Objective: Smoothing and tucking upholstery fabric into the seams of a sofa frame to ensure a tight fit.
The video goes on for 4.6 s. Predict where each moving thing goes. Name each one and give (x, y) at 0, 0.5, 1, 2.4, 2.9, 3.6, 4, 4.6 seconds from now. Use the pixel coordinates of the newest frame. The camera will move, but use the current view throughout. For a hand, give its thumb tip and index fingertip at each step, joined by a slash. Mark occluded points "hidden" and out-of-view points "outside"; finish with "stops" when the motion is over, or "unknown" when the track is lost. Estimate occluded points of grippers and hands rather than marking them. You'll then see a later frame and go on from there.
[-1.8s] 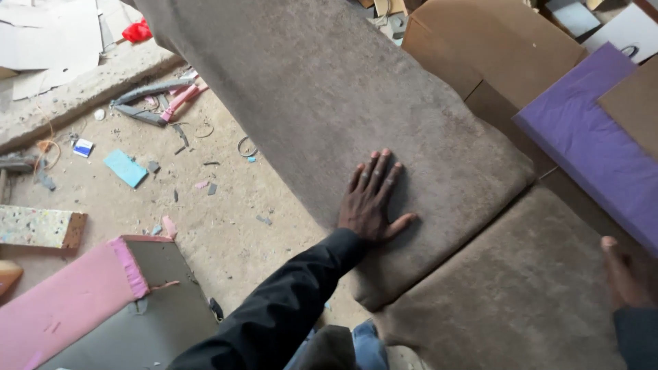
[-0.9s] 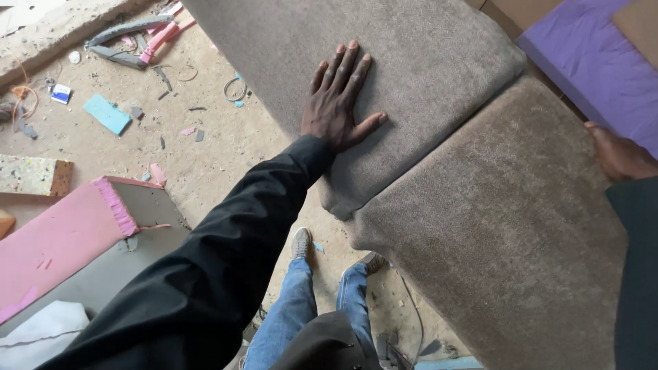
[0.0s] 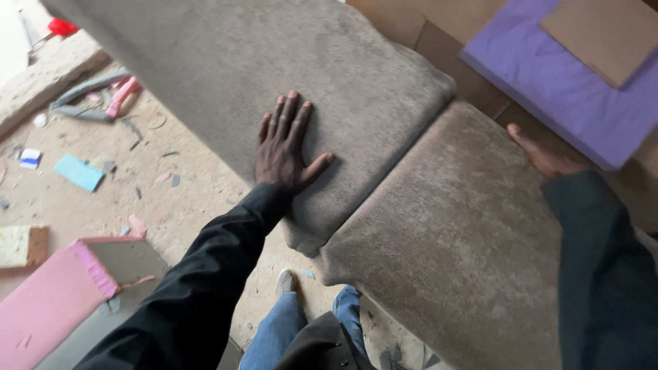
grey-brown sofa: (380, 170) (378, 165) (354, 192) (370, 166) stops
grey-brown upholstery fabric cover: (380, 180) (369, 189) (317, 238) (335, 200) (335, 200) (344, 217) (348, 208) (345, 217)
left hand: (334, 156)/(308, 103) (313, 182)/(286, 130) (268, 269)/(208, 232) (258, 257)/(240, 251) (326, 202)/(315, 199) (351, 227)/(340, 216) (353, 207)/(344, 208) (348, 208)/(342, 208)
right hand: (509, 123)/(533, 114) (501, 153)/(522, 138) (396, 279)/(407, 285) (402, 301)/(408, 306) (371, 236)/(384, 234) (360, 236)/(359, 240) (342, 226)/(346, 225) (338, 238)/(343, 236)

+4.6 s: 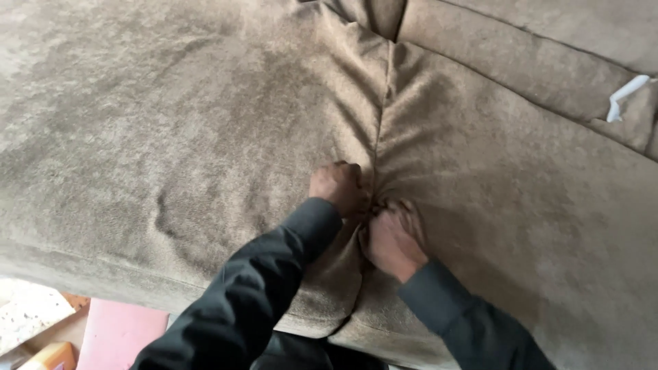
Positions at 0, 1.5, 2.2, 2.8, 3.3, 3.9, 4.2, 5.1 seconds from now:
grey-brown upholstery fabric cover: (365, 195) (366, 190) (366, 189) (364, 203) (357, 205) (349, 212) (348, 209) (342, 215)
left hand: (364, 184)/(357, 182) (364, 186)/(361, 185) (357, 186)/(354, 181) (351, 231)/(346, 211) (350, 209)/(348, 206) (270, 244)/(246, 233) (268, 243)/(248, 234) (267, 246)/(248, 238)
right hand: (369, 226)/(371, 214) (374, 223)/(385, 229) (360, 206)/(365, 203) (381, 226)/(378, 215) (371, 234)/(371, 226) (374, 249)/(377, 250) (371, 250)/(372, 249) (359, 297)/(364, 298)

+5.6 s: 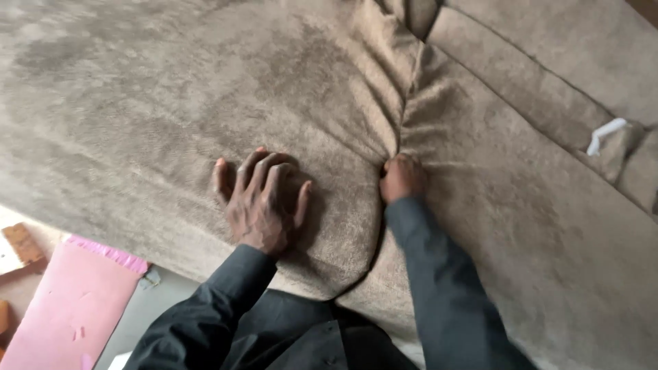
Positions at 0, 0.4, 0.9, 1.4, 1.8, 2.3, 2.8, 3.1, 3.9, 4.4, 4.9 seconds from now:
grey-brown upholstery fabric cover: (378, 164) (382, 164) (385, 156) (393, 147) (378, 151) (383, 146) (387, 143) (389, 137) (390, 128) (388, 131) (380, 144)
left hand: (315, 180)/(293, 170) (309, 177)/(290, 167) (312, 178)/(292, 165) (348, 147)/(345, 122) (392, 120)/(382, 113) (398, 119)/(392, 116) (400, 104)/(395, 102) (394, 108)/(394, 99) (396, 99)/(402, 102) (403, 100)/(406, 99) (397, 105)/(398, 101)
right hand: (388, 176)/(389, 173) (395, 215)/(394, 219) (389, 167)/(390, 166) (397, 147)/(394, 139) (391, 138)/(391, 142) (394, 144)/(393, 151) (396, 141)/(414, 125) (399, 128)/(404, 130) (362, 126)/(391, 118) (367, 104)/(389, 110) (373, 120)/(376, 122)

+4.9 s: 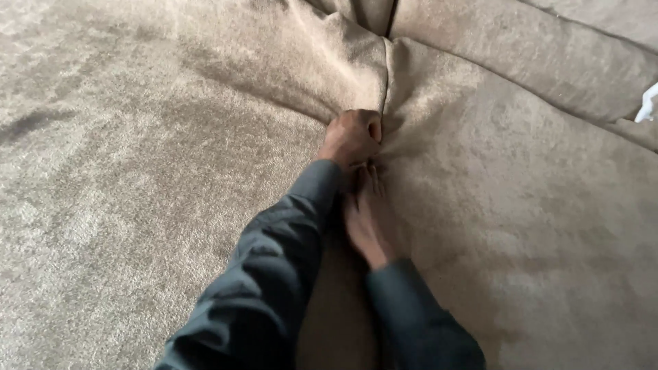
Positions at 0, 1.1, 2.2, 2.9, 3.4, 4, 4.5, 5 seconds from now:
grey-brown upholstery fabric cover: (365, 206) (368, 218) (368, 224) (365, 212) (377, 147) (393, 147) (384, 166) (374, 169)
left hand: (376, 145)/(377, 139) (367, 165)/(352, 141) (351, 186)/(336, 152) (359, 193)/(359, 168) (397, 40)/(388, 6) (406, 115)/(417, 90) (396, 132)/(389, 118) (382, 88)/(376, 81)
right hand: (348, 184)/(354, 175) (380, 164)/(376, 166) (386, 279)/(382, 280) (368, 156)/(371, 159) (310, 145)/(355, 113) (315, 129)/(338, 142) (304, 147)/(325, 142) (307, 142)/(323, 147)

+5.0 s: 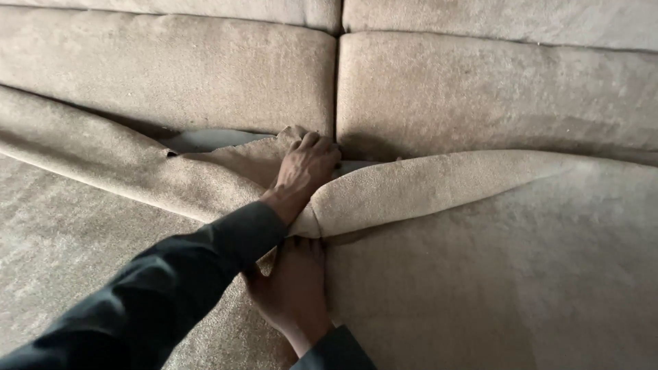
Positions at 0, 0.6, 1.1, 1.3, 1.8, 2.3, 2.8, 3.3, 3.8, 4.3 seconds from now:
grey-brown upholstery fabric cover: (334, 267) (330, 264) (327, 269) (322, 269) (323, 261) (320, 257) (331, 260) (329, 266) stops
left hand: (343, 167)/(338, 159) (329, 159)/(326, 159) (293, 169)/(269, 141) (296, 160)/(273, 149) (278, 142)/(265, 148) (237, 151)/(229, 152) (264, 153)/(263, 152) (290, 199)/(312, 192) (307, 185)/(303, 165) (333, 215)/(333, 188)
right hand: (237, 257)/(264, 254) (252, 261)/(274, 231) (244, 260)/(278, 219) (241, 256)/(279, 210) (250, 260)/(285, 212) (249, 260)/(290, 214) (249, 251)/(298, 202) (249, 254)/(288, 222) (241, 251)/(291, 206) (241, 253)/(285, 204)

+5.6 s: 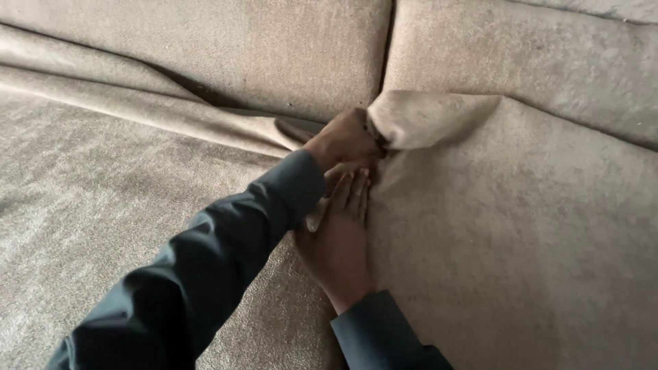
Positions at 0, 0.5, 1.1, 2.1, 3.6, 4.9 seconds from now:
grey-brown upholstery fabric cover: (365, 236) (367, 242) (356, 240) (355, 224) stops
left hand: (389, 147)/(374, 132) (371, 136)/(363, 131) (370, 124)/(361, 124) (372, 123)/(365, 107) (376, 113)/(368, 86) (333, 108)/(329, 82)
right hand: (298, 222)/(346, 175) (315, 218)/(349, 180) (337, 214)/(338, 168) (334, 155)/(358, 133) (321, 141)/(351, 141) (364, 173)/(368, 178)

